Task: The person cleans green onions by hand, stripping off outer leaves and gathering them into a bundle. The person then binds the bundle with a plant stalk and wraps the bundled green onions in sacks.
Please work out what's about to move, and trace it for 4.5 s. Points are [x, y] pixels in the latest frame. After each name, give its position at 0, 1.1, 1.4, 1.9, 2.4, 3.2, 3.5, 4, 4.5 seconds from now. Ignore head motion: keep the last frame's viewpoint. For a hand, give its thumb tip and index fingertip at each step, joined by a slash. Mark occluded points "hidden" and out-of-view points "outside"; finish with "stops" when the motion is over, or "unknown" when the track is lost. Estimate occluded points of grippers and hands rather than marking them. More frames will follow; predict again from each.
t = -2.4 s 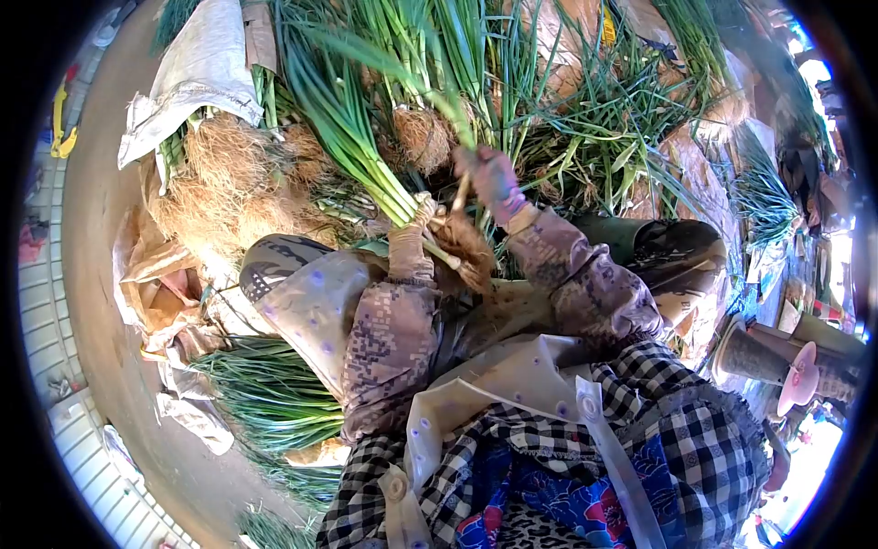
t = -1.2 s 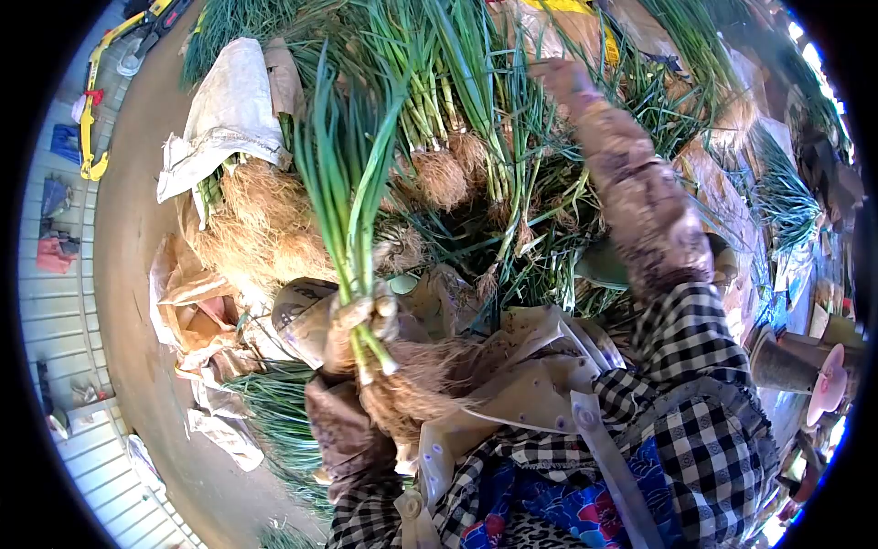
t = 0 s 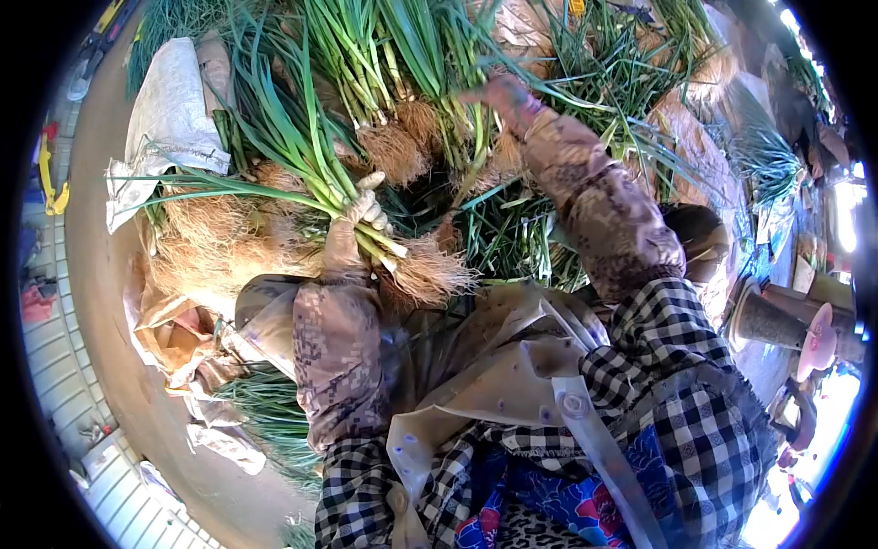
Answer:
bundle of green onions: [327, 185] [333, 178] [334, 179] [338, 173] [358, 174] [211, 184] [310, 172] [236, 175] [328, 192]
single green onion: [477, 117] [406, 113] [431, 110] [449, 111] [437, 130] hidden hidden hidden hidden
small clump of green onions: hidden hidden hidden hidden hidden [454, 114] [448, 121] [463, 30] [379, 131]
left hand: [367, 196]/[379, 181] [391, 195]/[396, 188] [385, 187]/[386, 185] [388, 173]/[393, 179] [412, 185]/[415, 180] [292, 172]/[311, 168] [334, 184]/[351, 172] [288, 182]/[300, 169] [395, 205]/[393, 205]
right hand: [463, 93]/[457, 91] [396, 97]/[402, 96] [423, 204]/[420, 198] [478, 317]/[475, 314] [423, 197]/[435, 203] [487, 189]/[492, 180] [450, 178]/[465, 166] [487, 80]/[481, 73] [416, 207]/[422, 197]

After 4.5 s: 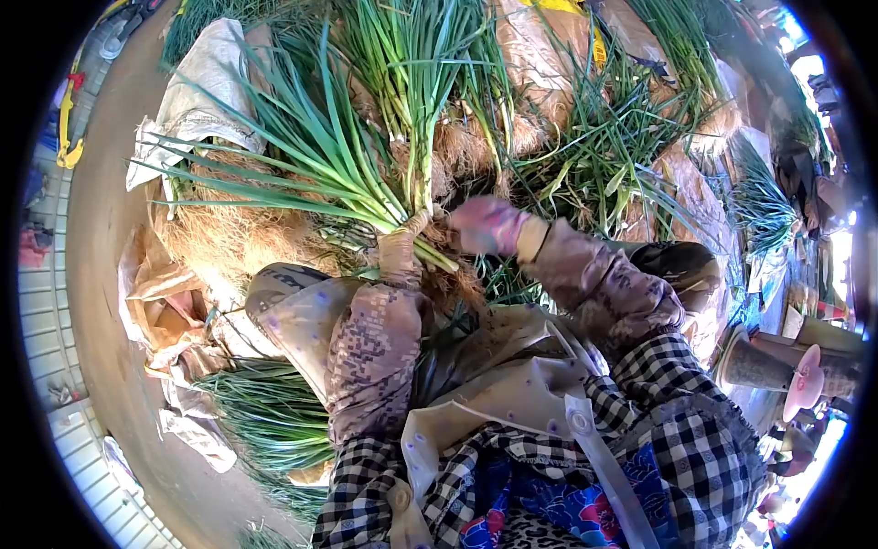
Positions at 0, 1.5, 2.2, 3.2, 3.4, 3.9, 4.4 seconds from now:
bundle of green onions: [364, 192] [386, 186] [386, 187] [389, 187] [403, 189] [412, 177] [389, 183]
small clump of green onions: [420, 144] [472, 159] [477, 158] [484, 161] [500, 168] [490, 170] [475, 172]
thin green onion: hidden hidden hidden hidden hidden [366, 278] [619, 133]
left hand: [426, 215]/[422, 216] [442, 212]/[435, 207] [426, 206]/[422, 206] [434, 220]/[444, 218] [443, 221]/[452, 218] [448, 209]/[453, 208] [436, 204]/[441, 202]
right hand: [446, 220]/[451, 212] [469, 193]/[469, 190] [495, 201]/[494, 195] [445, 227]/[448, 211] [455, 251]/[453, 238] [440, 313]/[435, 308] [599, 160]/[600, 151]

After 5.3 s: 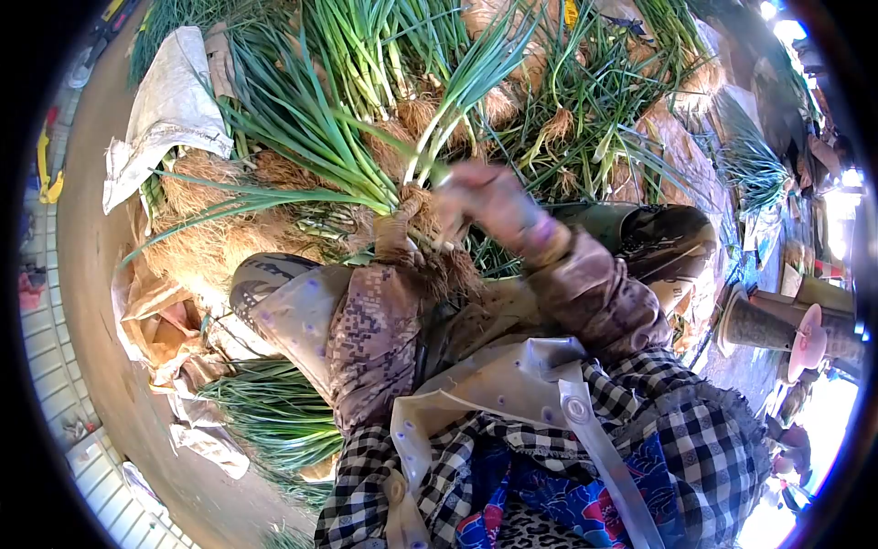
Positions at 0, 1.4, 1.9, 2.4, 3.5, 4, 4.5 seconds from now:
bundle of green onions: [359, 178] [355, 185] [359, 181] [351, 186] [360, 182] [369, 168] [350, 163]
small clump of green onions: [436, 135] [431, 138] [448, 137] [436, 138] [461, 134] [422, 124] [402, 125]
left hand: [422, 196]/[420, 192] [422, 203]/[426, 198] [428, 205]/[428, 199] [419, 201]/[423, 201] [435, 208]/[432, 197] [418, 196]/[424, 190] [402, 191]/[396, 173]
right hand: [449, 179]/[444, 189] [436, 175]/[445, 165] [483, 164]/[478, 140] [473, 207]/[470, 202] [524, 166]/[526, 163] [441, 217]/[443, 208] [447, 193]/[452, 190]

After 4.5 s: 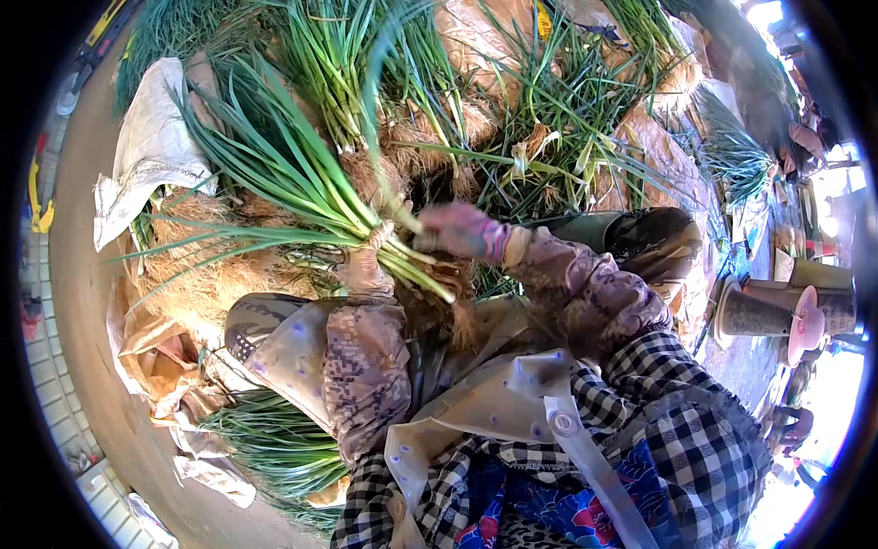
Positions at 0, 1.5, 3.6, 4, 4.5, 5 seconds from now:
bundle of green onions: [329, 199] [345, 208] [340, 220] [338, 221] [342, 228] [343, 226]
left hand: [382, 224]/[376, 205] [382, 228]/[390, 220] [383, 236]/[389, 231] [387, 239]/[383, 224] [387, 258]/[393, 234] [393, 244]/[391, 235]
right hand: [426, 224]/[431, 219] [577, 106]/[557, 108] [487, 179]/[486, 178] [572, 106]/[584, 105] [385, 141]/[379, 155] [454, 258]/[457, 253]

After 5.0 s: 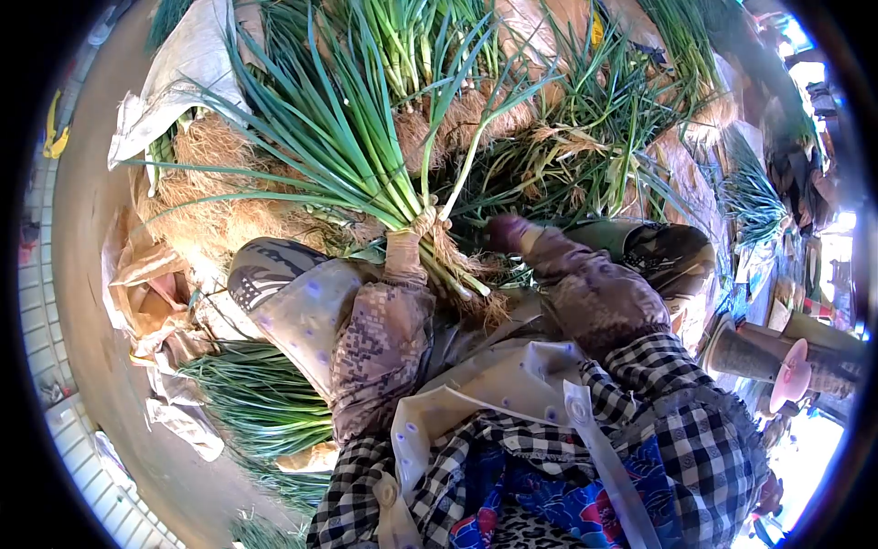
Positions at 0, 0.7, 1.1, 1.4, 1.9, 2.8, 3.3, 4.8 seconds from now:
bundle of green onions: [381, 181] [392, 172] [401, 173] [396, 167] [402, 169] [390, 170] [388, 165] [405, 169]
left hand: [431, 209]/[429, 199] [432, 207]/[438, 197] [431, 211]/[443, 185] [429, 208]/[444, 195] [452, 215]/[461, 201] [420, 208]/[437, 190] [433, 212]/[437, 191] [446, 212]/[452, 189]
right hand: [479, 238]/[481, 234] [447, 227]/[453, 229] [455, 128]/[449, 115] [478, 157]/[474, 156] [553, 98]/[556, 93] [493, 144]/[485, 131] [422, 158]/[421, 155] [605, 127]/[608, 121]

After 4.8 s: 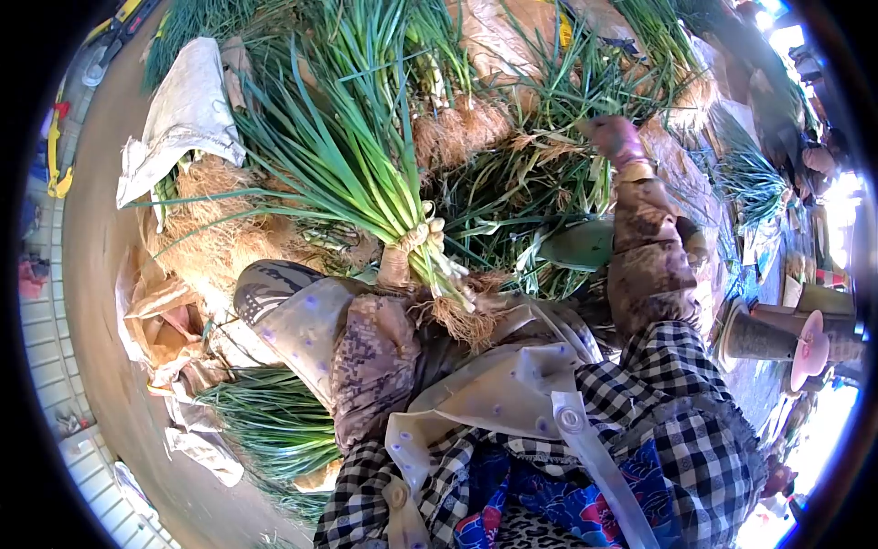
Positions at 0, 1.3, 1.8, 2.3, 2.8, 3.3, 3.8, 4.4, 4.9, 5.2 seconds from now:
bundle of green onions: [381, 192] [400, 173] [213, 63] [318, 137] [309, 143] [276, 144] [274, 153] [335, 146] [331, 162] [331, 156]
large clump of green onions: hidden hidden hidden hidden [408, 41] [408, 41] [349, 49] [422, 30] [354, 96] [355, 89]
left hand: [423, 229]/[428, 206] [419, 226]/[443, 225] [238, 55]/[249, 55] [373, 149]/[374, 145] [343, 150]/[354, 143] [295, 151]/[311, 145] [296, 153]/[312, 146] [382, 158]/[384, 145] [377, 179]/[382, 174] [381, 173]/[383, 164]
right hand: [579, 126]/[581, 119] [507, 64]/[507, 65] [560, 81]/[556, 78] [484, 85]/[486, 83] [565, 69]/[552, 76] [507, 128]/[516, 108] [422, 104]/[432, 83] [480, 117]/[470, 105] [404, 148]/[407, 149] [388, 79]/[391, 86]

